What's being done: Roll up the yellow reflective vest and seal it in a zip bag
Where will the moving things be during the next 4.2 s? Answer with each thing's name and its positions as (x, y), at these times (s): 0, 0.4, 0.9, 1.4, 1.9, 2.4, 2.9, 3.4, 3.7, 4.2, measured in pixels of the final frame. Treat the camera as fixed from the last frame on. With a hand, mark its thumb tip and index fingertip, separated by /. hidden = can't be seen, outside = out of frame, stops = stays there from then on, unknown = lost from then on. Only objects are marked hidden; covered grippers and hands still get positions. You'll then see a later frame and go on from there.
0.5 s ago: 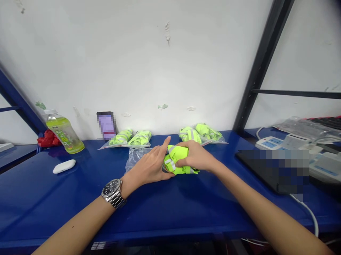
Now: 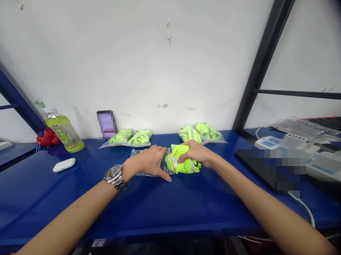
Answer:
yellow reflective vest: (182, 159) (180, 158) (176, 158) (175, 163) (179, 165) (180, 165) (179, 158) (179, 166) (179, 169) (180, 166)
clear zip bag: (147, 159) (145, 155) (145, 156) (143, 159) (142, 159) (141, 157) (139, 147) (142, 156) (144, 159) (145, 157)
left hand: (170, 182)/(169, 150) (170, 167)/(169, 142) (173, 161)/(174, 138) (170, 159)/(171, 138) (169, 163)/(182, 145) (167, 163)/(188, 151) (169, 168)/(174, 137) (167, 171)/(172, 153) (169, 169)/(174, 157) (175, 168)/(174, 153)
right hand: (179, 162)/(181, 157) (177, 157)/(175, 152) (168, 154)/(170, 149) (171, 157)/(170, 158) (173, 158)/(170, 161) (172, 159)/(173, 159) (173, 148)/(174, 150) (175, 152)/(170, 156) (169, 159)/(169, 162) (181, 173)/(167, 156)

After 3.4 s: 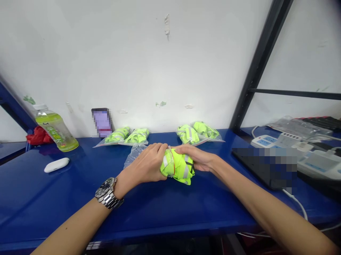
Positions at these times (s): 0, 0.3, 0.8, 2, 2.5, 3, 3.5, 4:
yellow reflective vest: (177, 166) (177, 169) (178, 165) (176, 165) (177, 172) (174, 166) (177, 175) (177, 168)
clear zip bag: (140, 155) (142, 158) (143, 156) (138, 158) (138, 161) (137, 159) (139, 164) (142, 162)
left hand: (165, 171)/(170, 152) (167, 169)/(172, 156) (173, 168)/(172, 152) (170, 166)/(168, 149) (170, 168)/(170, 154) (169, 164)/(166, 147) (170, 165)/(172, 159) (176, 166)/(174, 149)
right hand: (173, 152)/(168, 155) (167, 158)/(167, 161) (180, 173)/(165, 156) (171, 163)/(165, 152) (166, 166)/(161, 158) (169, 159)/(173, 155) (170, 162)/(180, 164) (172, 155)/(177, 162)

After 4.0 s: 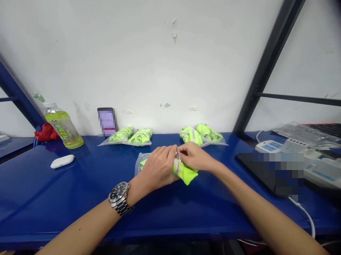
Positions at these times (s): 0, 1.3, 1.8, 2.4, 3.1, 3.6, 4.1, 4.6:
yellow reflective vest: (181, 170) (161, 167) (153, 162) (152, 159) (156, 162) (153, 161) (155, 161) (168, 164)
clear zip bag: (147, 163) (160, 167) (154, 163) (153, 161) (158, 165) (155, 163) (155, 162) (174, 162)
left hand: (180, 168)/(178, 151) (185, 177)/(184, 143) (186, 182)/(193, 151) (180, 177)/(183, 144) (180, 183)/(185, 149) (182, 181)/(193, 157) (184, 180)/(194, 160) (173, 170)/(180, 144)
right hand: (176, 157)/(180, 164) (181, 166)/(181, 172) (174, 176)/(171, 175) (175, 172)/(174, 177) (174, 177)/(162, 153) (172, 178)/(164, 161) (167, 167)/(167, 161) (179, 155)/(173, 149)

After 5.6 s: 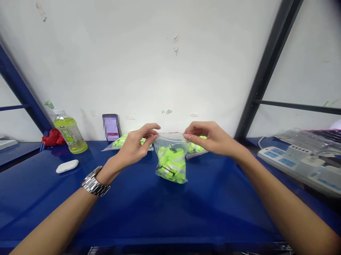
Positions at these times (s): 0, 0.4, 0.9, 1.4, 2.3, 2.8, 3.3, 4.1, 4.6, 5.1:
yellow reflective vest: (172, 164) (171, 165) (175, 162) (176, 154) (175, 156) (174, 157) (174, 157) (173, 160) stops
clear zip bag: (172, 157) (171, 159) (174, 157) (175, 150) (175, 153) (174, 154) (174, 154) (173, 157) (174, 158) (174, 160)
left hand: (157, 138)/(161, 130) (157, 143)/(157, 143) (162, 139)/(166, 135) (161, 136)/(159, 133) (158, 138)/(156, 141) (162, 141)/(160, 142) (162, 142)/(161, 142) (166, 144)/(164, 145) (167, 146)/(166, 147) (169, 148)/(167, 151)
right hand: (187, 138)/(186, 140) (189, 150)/(187, 151) (192, 147)/(191, 147) (192, 137)/(191, 138) (193, 138)/(194, 142) (190, 142)/(190, 143) (189, 143)/(188, 144) (184, 145)/(182, 146) (182, 146)/(180, 147) (180, 148)/(180, 150)

